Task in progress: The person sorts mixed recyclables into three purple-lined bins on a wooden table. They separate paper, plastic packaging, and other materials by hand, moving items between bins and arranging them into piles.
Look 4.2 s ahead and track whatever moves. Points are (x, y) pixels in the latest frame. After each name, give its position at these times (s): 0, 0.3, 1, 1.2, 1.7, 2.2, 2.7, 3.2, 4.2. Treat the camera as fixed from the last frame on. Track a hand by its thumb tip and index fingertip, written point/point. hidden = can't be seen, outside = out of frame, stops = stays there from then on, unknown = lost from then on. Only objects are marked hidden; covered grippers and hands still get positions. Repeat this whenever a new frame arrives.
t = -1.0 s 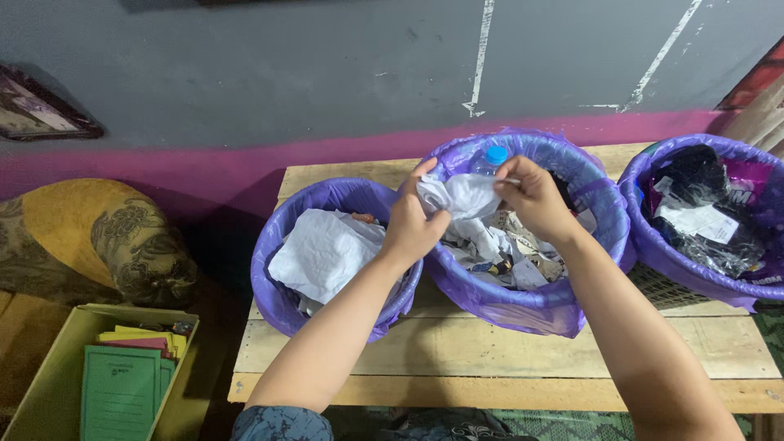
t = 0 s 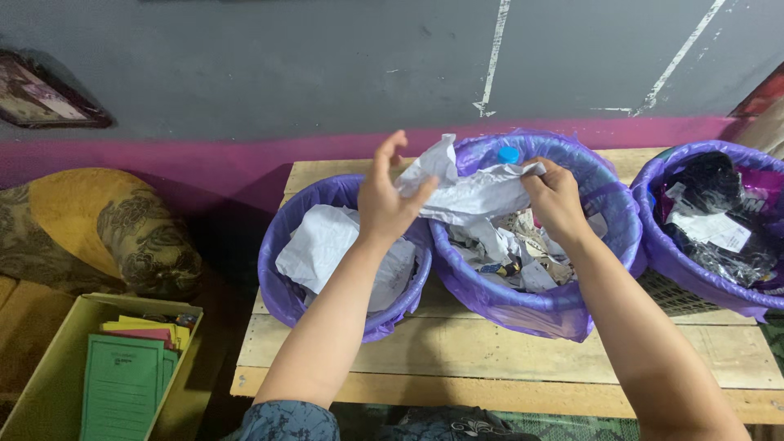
crumpled white paper sheet: (469, 194) (466, 193) (462, 186) (463, 190) (452, 193) (339, 243) (348, 252) (356, 253) (351, 246)
left hand: (433, 181)/(398, 138) (421, 166)/(412, 164) (393, 161)/(396, 156) (393, 169)/(408, 151) (380, 161)/(396, 144) (298, 208)/(306, 196) (341, 268)/(350, 247) (348, 282)/(359, 253) (504, 212)/(521, 195)
right hand: (527, 175)/(518, 180) (505, 187)/(505, 170) (511, 186)/(517, 158) (515, 173)/(510, 164) (513, 176)/(528, 194) (415, 228)/(424, 209) (382, 291)/(366, 267) (386, 300)/(366, 273) (492, 235)/(495, 222)

